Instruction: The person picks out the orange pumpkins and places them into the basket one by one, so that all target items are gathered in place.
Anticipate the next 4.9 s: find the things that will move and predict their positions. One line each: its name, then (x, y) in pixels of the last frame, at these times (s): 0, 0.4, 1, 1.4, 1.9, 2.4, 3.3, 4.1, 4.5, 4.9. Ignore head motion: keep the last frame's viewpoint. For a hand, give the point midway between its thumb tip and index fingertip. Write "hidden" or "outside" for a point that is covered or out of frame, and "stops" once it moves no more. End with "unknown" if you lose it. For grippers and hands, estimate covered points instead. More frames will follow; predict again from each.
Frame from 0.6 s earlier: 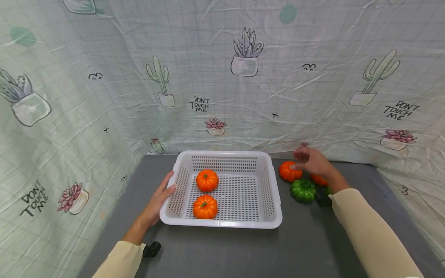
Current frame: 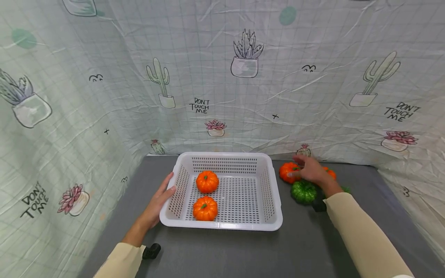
orange pumpkin: (290, 173) (290, 172) (290, 170) (291, 167) (292, 165) (290, 162) (282, 162) (272, 164) (267, 166) (263, 167)
right hand: (289, 166) (288, 169) (287, 167) (288, 165) (288, 163) (287, 160) (279, 159) (269, 163) (265, 164) (260, 165)

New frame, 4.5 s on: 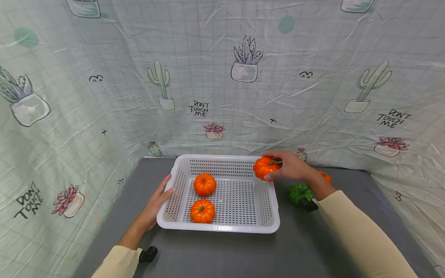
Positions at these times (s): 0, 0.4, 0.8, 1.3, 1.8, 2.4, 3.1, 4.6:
orange pumpkin: (266, 168) (262, 169) (257, 171) (251, 172) (245, 173) (237, 175) (233, 177) (232, 185)
right hand: (262, 167) (258, 167) (253, 169) (247, 170) (241, 172) (234, 174) (229, 176) (229, 184)

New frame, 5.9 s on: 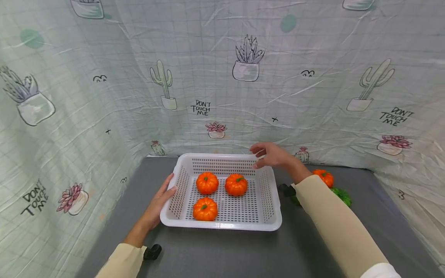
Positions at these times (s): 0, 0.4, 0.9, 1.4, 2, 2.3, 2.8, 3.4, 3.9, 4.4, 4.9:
orange pumpkin: (323, 178) (323, 178) (323, 178) (323, 178) (323, 178) (323, 178) (320, 179) (320, 175) (319, 168) (315, 166) (310, 168)
right hand: (250, 159) (259, 157) (272, 158) (289, 161) (312, 165) (320, 170) (321, 178) (321, 175) (319, 166) (314, 165) (311, 167)

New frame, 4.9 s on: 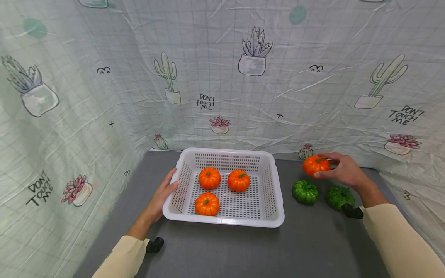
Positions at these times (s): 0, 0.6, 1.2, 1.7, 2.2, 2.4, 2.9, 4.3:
orange pumpkin: (316, 166) (311, 171) (305, 175) (299, 177) (289, 179) (285, 180) (272, 185) (248, 194)
right hand: (315, 165) (309, 169) (303, 173) (297, 174) (287, 178) (283, 179) (270, 184) (246, 194)

